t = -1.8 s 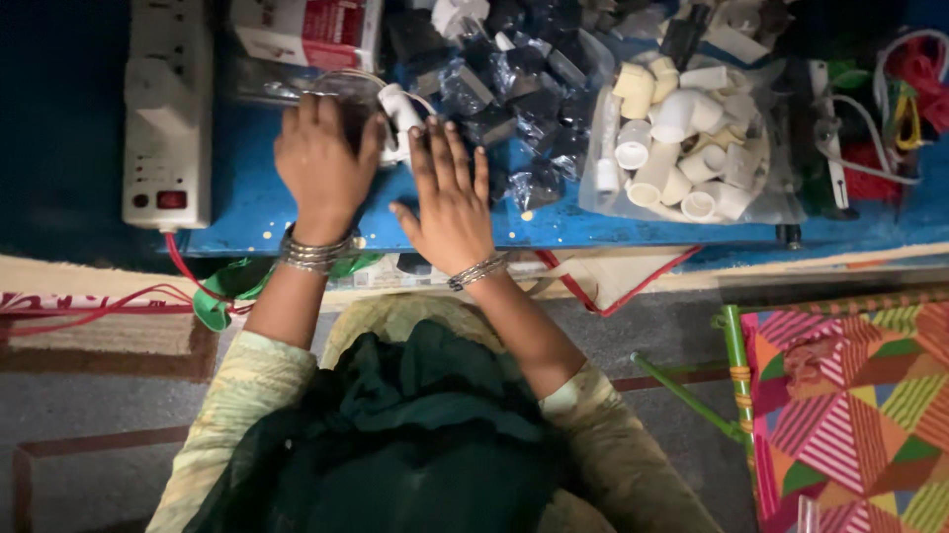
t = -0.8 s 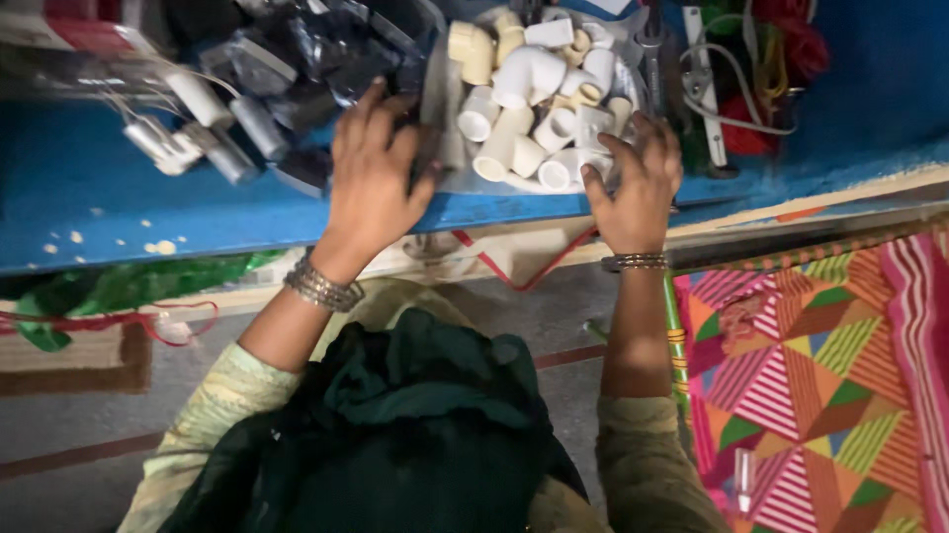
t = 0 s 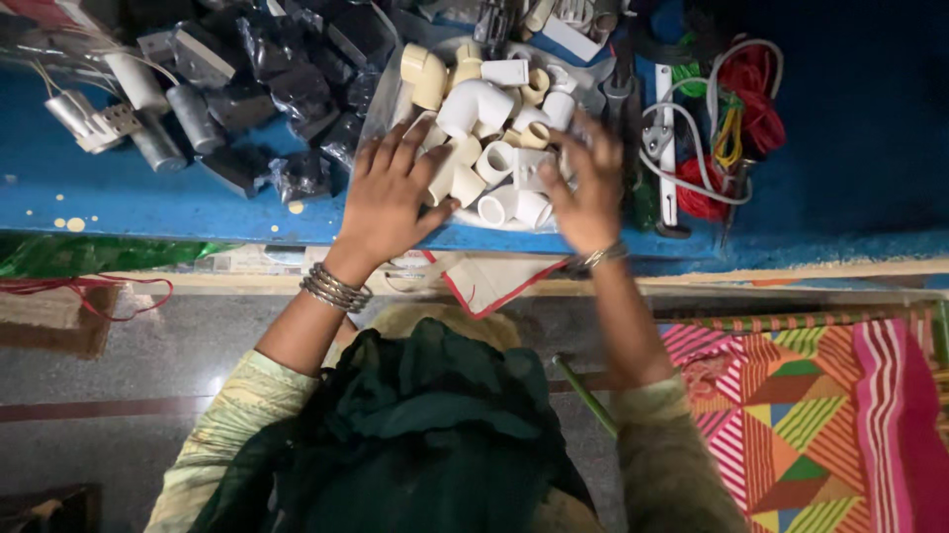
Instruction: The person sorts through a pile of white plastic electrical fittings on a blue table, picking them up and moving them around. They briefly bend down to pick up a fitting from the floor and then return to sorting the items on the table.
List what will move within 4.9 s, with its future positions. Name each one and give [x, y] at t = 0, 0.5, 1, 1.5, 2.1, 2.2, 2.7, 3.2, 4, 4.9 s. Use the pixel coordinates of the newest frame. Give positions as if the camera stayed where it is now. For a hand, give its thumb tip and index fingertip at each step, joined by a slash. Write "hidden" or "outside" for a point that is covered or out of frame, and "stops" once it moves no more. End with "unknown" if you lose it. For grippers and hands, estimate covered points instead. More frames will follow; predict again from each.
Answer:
yellow-handled screwdriver: hidden hidden outside [333, 124] [241, 172] [232, 179] [87, 200] outside outside outside
dark plastic part: hidden hidden hidden hidden outside [497, 19] hidden hidden hidden hidden
silver capacitor with white bracket: [89, 121] [89, 121] [89, 121] [89, 121] [89, 121] [89, 121] [89, 121] [89, 121] [89, 121] [59, 115]
left hand: [454, 205]/[445, 145] [461, 206]/[453, 148] [472, 172]/[440, 98] [352, 128]/[364, 153] [268, 176]/[294, 191] [263, 182]/[288, 199] [139, 198]/[173, 215] outside/[15, 127] [22, 145]/[33, 113] [20, 126]/outside
right hand: [541, 166]/[553, 133] [551, 22]/[548, 3] outside outside outside [488, 21]/outside [272, 7]/outside outside [37, 98]/outside [214, 9]/[231, 6]

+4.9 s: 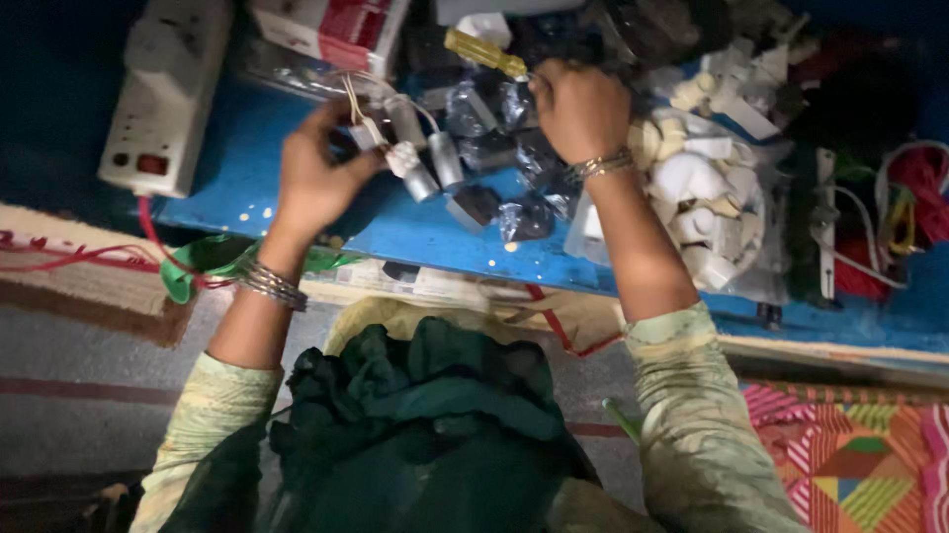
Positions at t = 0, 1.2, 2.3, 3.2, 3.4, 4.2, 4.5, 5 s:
silver capacitor with white bracket: [378, 144] [432, 102] stops
small clear plastic packet: hidden [558, 162] [548, 195] [554, 194] [516, 209] [507, 222] [483, 208] [474, 195]
left hand: [387, 150]/[363, 100] [548, 171]/[552, 144] [562, 197]/[563, 186] [550, 166]/[561, 172] [516, 176]/[526, 183] [504, 188]/[513, 190] [478, 175]/[487, 179] [473, 164]/[478, 164]
right hand: [532, 81]/[543, 80] [729, 133]/[730, 126] [661, 70]/[670, 53] [657, 80]/[682, 68] [643, 58]/[661, 53] [600, 57]/outside [607, 72]/outside [623, 72]/[647, 3]

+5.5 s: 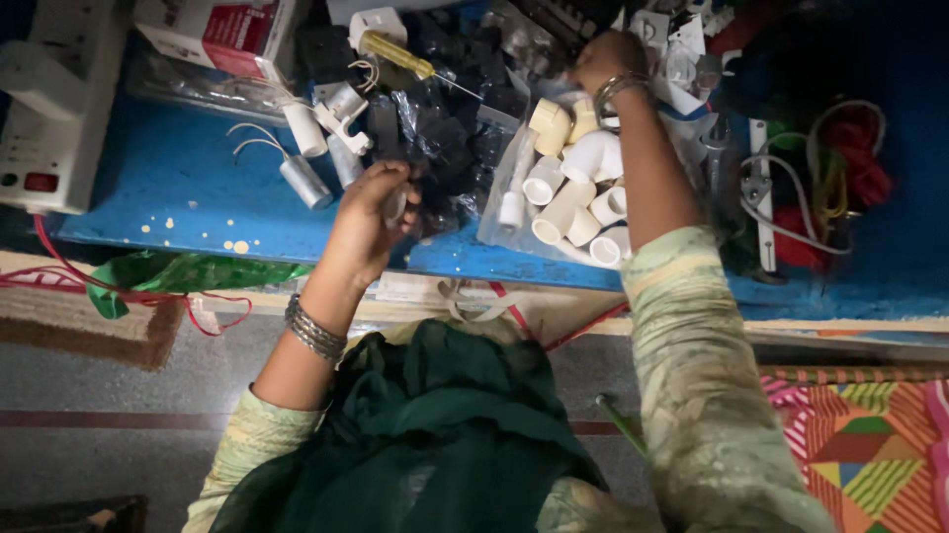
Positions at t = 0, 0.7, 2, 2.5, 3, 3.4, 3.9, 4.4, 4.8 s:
small clear plastic packet: [396, 203] [554, 170] hidden hidden hidden hidden hidden hidden hidden
clear plastic pouch: hidden [603, 123] [562, 146] [546, 144] [551, 141] [561, 125] stops
cream threaded pipe elbow: hidden [675, 77] [632, 69] [670, 82] [566, 169] stops
short white pipe coupling: hidden hidden hidden hidden hidden hidden [711, 61] [816, 164] [802, 179]
left hand: [396, 173]/[408, 174] [564, 142]/[579, 122] [609, 197]/[587, 128] [603, 194]/[561, 132] [577, 170]/[553, 122] [604, 189]/[587, 140] [583, 166]/[574, 136] [634, 182]/[622, 146] [626, 193]/[619, 153]
right hand: [565, 80]/[585, 74] [661, 137]/[670, 128] [640, 76]/[651, 47] [676, 96]/[696, 66] [601, 183]/[617, 177] [675, 106]/[677, 93] [651, 77]/[671, 51] [725, 192]/[745, 167] [703, 193]/[710, 187]

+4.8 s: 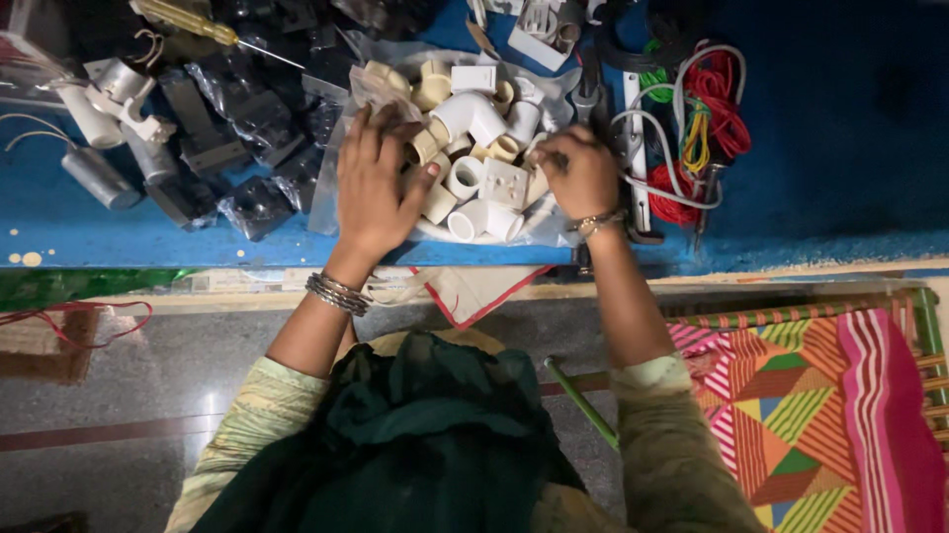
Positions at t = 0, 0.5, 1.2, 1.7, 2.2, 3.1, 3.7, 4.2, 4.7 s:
small grey metal fitting: hidden [577, 19] [592, 24] [570, 135] [544, 143] hidden hidden hidden hidden
left hand: [431, 171]/[413, 127] [436, 174]/[412, 128] [437, 173]/[408, 124] [441, 176]/[418, 130] [439, 173]/[414, 127] [387, 319]/[366, 265] [319, 460]/[315, 429] [366, 440]/[364, 418] [352, 379]/[351, 364]
right hand: [538, 153]/[545, 146] [580, 55]/[580, 22] [586, 40]/outside [565, 141]/[560, 127] [563, 142]/[549, 126] [514, 263]/[527, 227] [416, 440]/[426, 417] [411, 436]/[413, 411] [421, 396]/[425, 378]

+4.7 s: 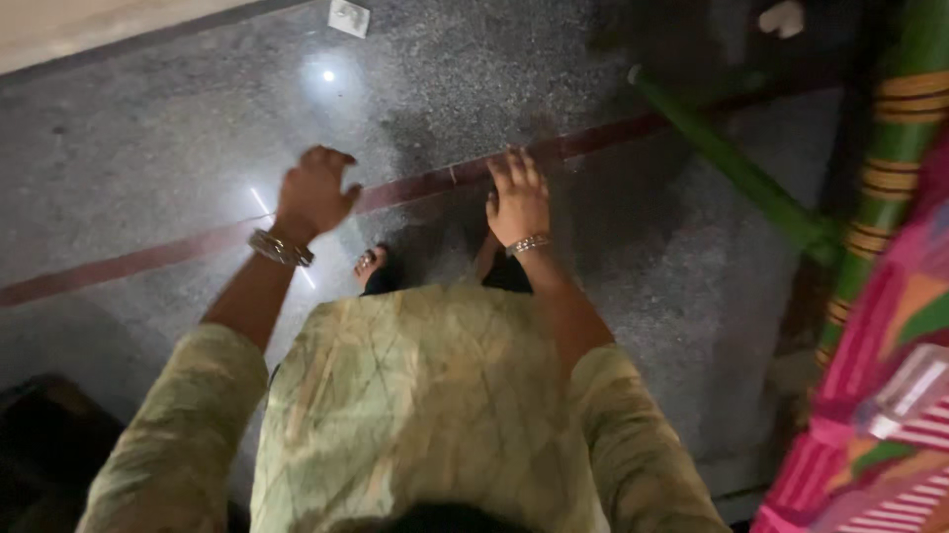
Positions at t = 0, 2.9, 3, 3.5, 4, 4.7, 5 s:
white square socket: [348, 18] [528, 72] [525, 71] [543, 101] [573, 124] [554, 125] [533, 150]
white pipe elbow: [781, 19] hidden hidden [503, 102] [486, 171] stops
short red wire piece: hidden hidden hidden hidden [679, 200] [597, 192] [556, 188]
left hand: [358, 191]/[350, 163] [449, 107]/[456, 96] [447, 103]/[452, 91] [454, 103]/[464, 79] [476, 165]/[487, 151] [475, 164]/[479, 157] [441, 155]/[434, 148]
right hand: [495, 197]/[496, 163] [532, 56]/[544, 46] [531, 58]/[542, 47] [491, 137]/[488, 131] [621, 173]/[631, 176] [547, 172]/[564, 173] [524, 178]/[520, 175]

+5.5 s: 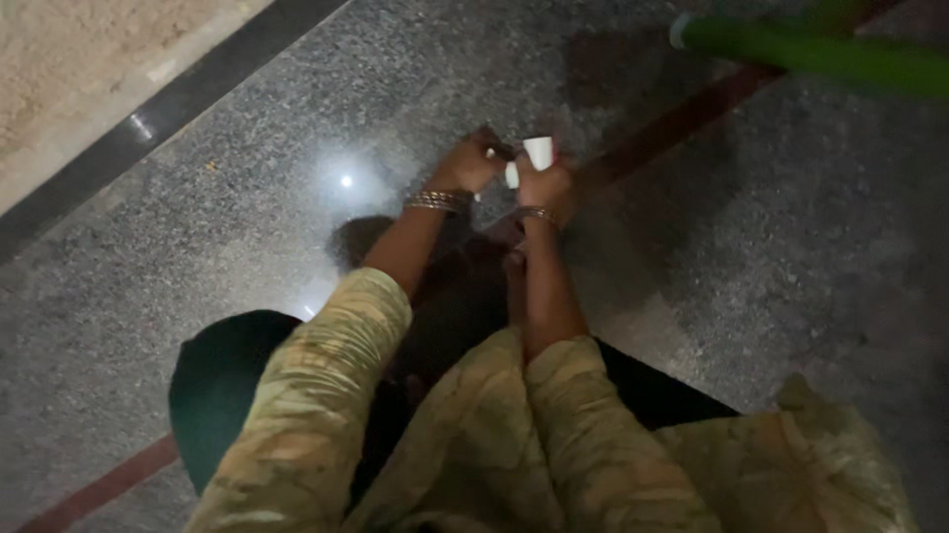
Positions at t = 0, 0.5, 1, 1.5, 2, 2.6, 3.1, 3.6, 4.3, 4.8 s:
white square socket: [482, 175] [463, 160] [539, 385] outside hidden hidden hidden hidden hidden hidden
white pipe elbow: [531, 157] [503, 124] [587, 271] outside hidden hidden hidden hidden hidden hidden
short red wire piece: [564, 141] [518, 99] [613, 275] hidden hidden hidden hidden hidden hidden hidden
left hand: [508, 153]/[506, 141] [487, 142]/[483, 136] [575, 362]/[562, 286] outside unknown
right hand: [529, 151]/[547, 164] [486, 130]/[513, 125] [559, 286]/[600, 252] [789, 356]/[693, 287] unknown

